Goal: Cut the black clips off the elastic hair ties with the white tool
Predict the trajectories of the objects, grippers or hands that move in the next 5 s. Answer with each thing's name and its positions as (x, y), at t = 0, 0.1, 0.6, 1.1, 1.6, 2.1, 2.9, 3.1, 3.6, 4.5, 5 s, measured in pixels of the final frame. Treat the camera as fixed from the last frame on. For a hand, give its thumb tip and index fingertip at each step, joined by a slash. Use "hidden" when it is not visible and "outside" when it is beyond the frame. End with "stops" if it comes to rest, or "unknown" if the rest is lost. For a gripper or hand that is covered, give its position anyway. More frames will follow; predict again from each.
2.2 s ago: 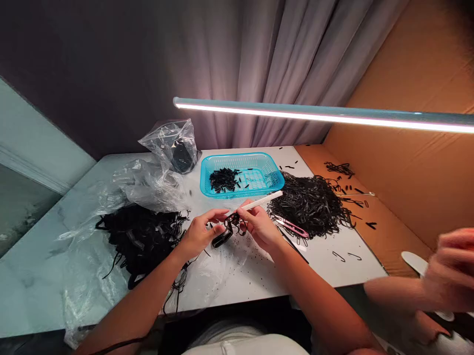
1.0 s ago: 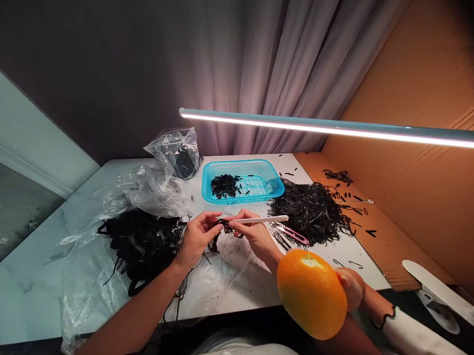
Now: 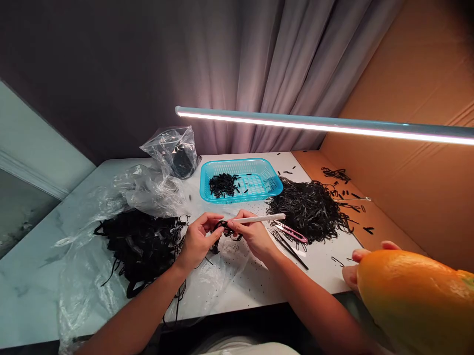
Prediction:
white pen-shaped cutting tool: (256, 219) (256, 218) (258, 217) (264, 213) (262, 215) (256, 219) (261, 218) (261, 218) (261, 220) (261, 220) (261, 215)
left hand: (224, 228)/(223, 218) (224, 229)/(223, 218) (224, 230)/(229, 221) (203, 211)/(202, 209) (227, 231)/(224, 231) (226, 230)/(224, 237) (226, 226)/(222, 229) (226, 227)/(221, 231) (228, 229)/(224, 229) (226, 228)/(224, 230) (227, 228)/(221, 212)
right hand: (230, 224)/(237, 226) (230, 222)/(238, 226) (232, 221)/(240, 225) (239, 217)/(247, 220) (235, 219)/(242, 223) (229, 226)/(236, 228) (233, 221)/(238, 225) (232, 221)/(237, 226) (230, 222)/(235, 227) (231, 221)/(235, 226) (235, 219)/(244, 224)

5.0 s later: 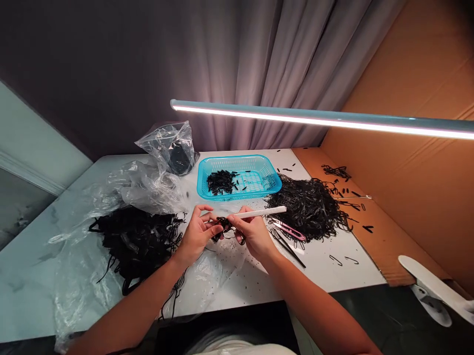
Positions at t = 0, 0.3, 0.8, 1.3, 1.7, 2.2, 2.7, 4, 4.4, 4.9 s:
small bunch of black elastic hair ties: (226, 228) (228, 229) (227, 227) (221, 222) (221, 222) (223, 221) (221, 222) (231, 219) (227, 220) (220, 219)
left hand: (223, 226)/(217, 210) (224, 229)/(226, 225) (221, 219)/(226, 220) (224, 227)/(217, 232) (224, 228)/(222, 231) (225, 225)/(218, 229) (224, 225)/(220, 226) (204, 212)/(200, 216) (227, 229)/(225, 228) (224, 226)/(217, 229)

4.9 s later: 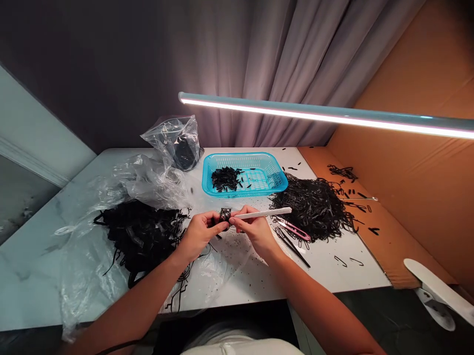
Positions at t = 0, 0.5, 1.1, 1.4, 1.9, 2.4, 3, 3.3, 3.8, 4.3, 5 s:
white pen-shaped cutting tool: (261, 213) (262, 213) (265, 216) (263, 210) (260, 214) (271, 209) (271, 214) (263, 217) (263, 217) (262, 215) (253, 215)
small bunch of black elastic hair ties: (226, 216) (226, 215) (225, 214) (228, 215) (229, 215) (236, 212) (237, 215) (234, 229) (233, 229) (231, 231) (228, 239)
small black clip: hidden hidden hidden hidden hidden hidden (213, 213) (226, 218) (227, 218) (227, 221) (223, 224)
left hand: (230, 224)/(223, 226) (231, 226)/(223, 225) (228, 226)/(227, 224) (227, 219)/(220, 213) (230, 226)/(236, 217) (216, 215)/(214, 219) (223, 218)/(221, 210) (229, 223)/(224, 220) (228, 223)/(224, 221) (229, 222)/(232, 218) (225, 221)/(226, 223)
right hand: (231, 220)/(238, 222) (232, 217)/(241, 223) (231, 218)/(239, 223) (234, 216)/(242, 221) (233, 216)/(242, 223) (242, 209)/(248, 214) (238, 212)/(245, 219) (231, 217)/(235, 224) (232, 218)/(239, 224) (232, 219)/(242, 224) (234, 224)/(243, 226)

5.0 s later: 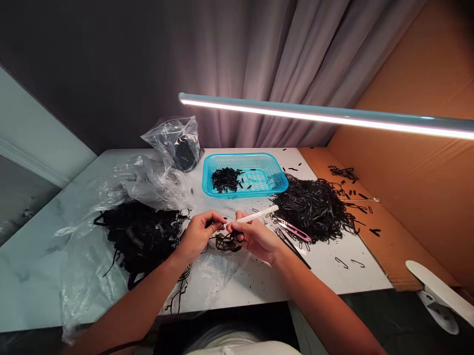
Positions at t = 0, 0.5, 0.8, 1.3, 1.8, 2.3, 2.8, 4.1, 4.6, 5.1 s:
white pen-shaped cutting tool: (253, 216) (260, 228) (263, 214) (257, 212) (272, 206) (272, 207) (272, 226) (263, 241) stops
small bunch of black elastic hair ties: (228, 241) (225, 242) (230, 241) (238, 238) (254, 232) (251, 230) (240, 234) (235, 230) stops
right hand: (234, 225)/(243, 227) (225, 227)/(231, 233) (234, 220)/(243, 224) (244, 216)/(247, 221) (264, 204)/(269, 208) (243, 213)/(253, 218) (234, 221)/(238, 222) (234, 226)/(233, 228) stops

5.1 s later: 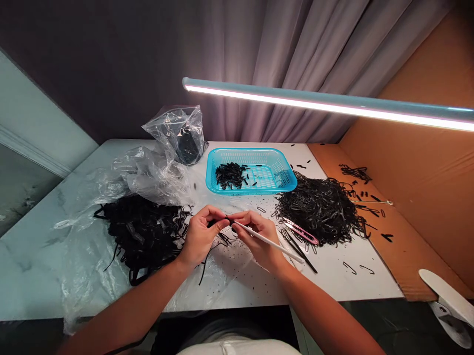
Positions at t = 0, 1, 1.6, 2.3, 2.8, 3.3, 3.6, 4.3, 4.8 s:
white pen-shaped cutting tool: (269, 242) (275, 231) (272, 233) (271, 237) (276, 239) (287, 219) (290, 219) (291, 215) (284, 224)
small bunch of black elastic hair ties: (237, 233) (245, 234) (241, 236) (238, 235) (246, 235) (254, 237) (249, 225) (245, 217) (231, 220)
left hand: (230, 221)/(223, 219) (233, 228)/(220, 220) (230, 225)/(219, 218) (229, 224)/(219, 219) (233, 230)/(221, 218) (224, 215)/(228, 215) (243, 234)/(246, 212) (247, 238)/(246, 222) (237, 224)/(232, 220)
right hand: (235, 227)/(235, 229) (245, 215)/(247, 221) (238, 226)/(239, 231) (236, 227)/(237, 231) (244, 220)/(246, 227) (253, 214)/(258, 218) (257, 210)/(261, 215) (265, 204)/(267, 209) (248, 222)/(254, 226)

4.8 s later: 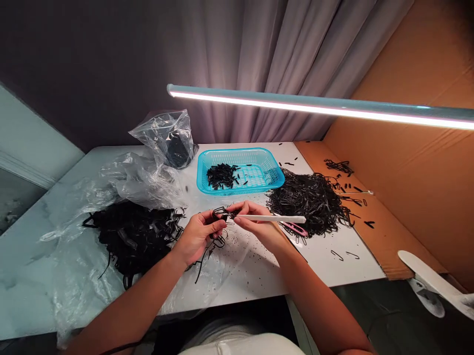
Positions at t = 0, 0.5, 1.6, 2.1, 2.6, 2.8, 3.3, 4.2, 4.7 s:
white pen-shaped cutting tool: (271, 218) (267, 216) (269, 208) (273, 206) (275, 206) (279, 205) (281, 204) (265, 217) (264, 215)
small bunch of black elastic hair ties: (221, 219) (221, 219) (226, 218) (241, 217) (238, 218) (240, 213) (240, 214) (226, 222) (228, 222)
left hand: (227, 222)/(224, 219) (227, 222)/(222, 221) (212, 214)/(212, 217) (213, 208)/(223, 205) (228, 221)/(236, 228) (214, 208)/(229, 211) (231, 231)/(236, 231) (228, 223)/(223, 226) (226, 223)/(223, 223)
right hand: (237, 219)/(243, 223) (235, 218)/(239, 220) (244, 209)/(253, 215) (255, 209)/(261, 213) (260, 205)/(263, 209) (262, 203)/(267, 207) (263, 199)/(267, 204) (232, 220)/(235, 222) (232, 219)/(236, 221)

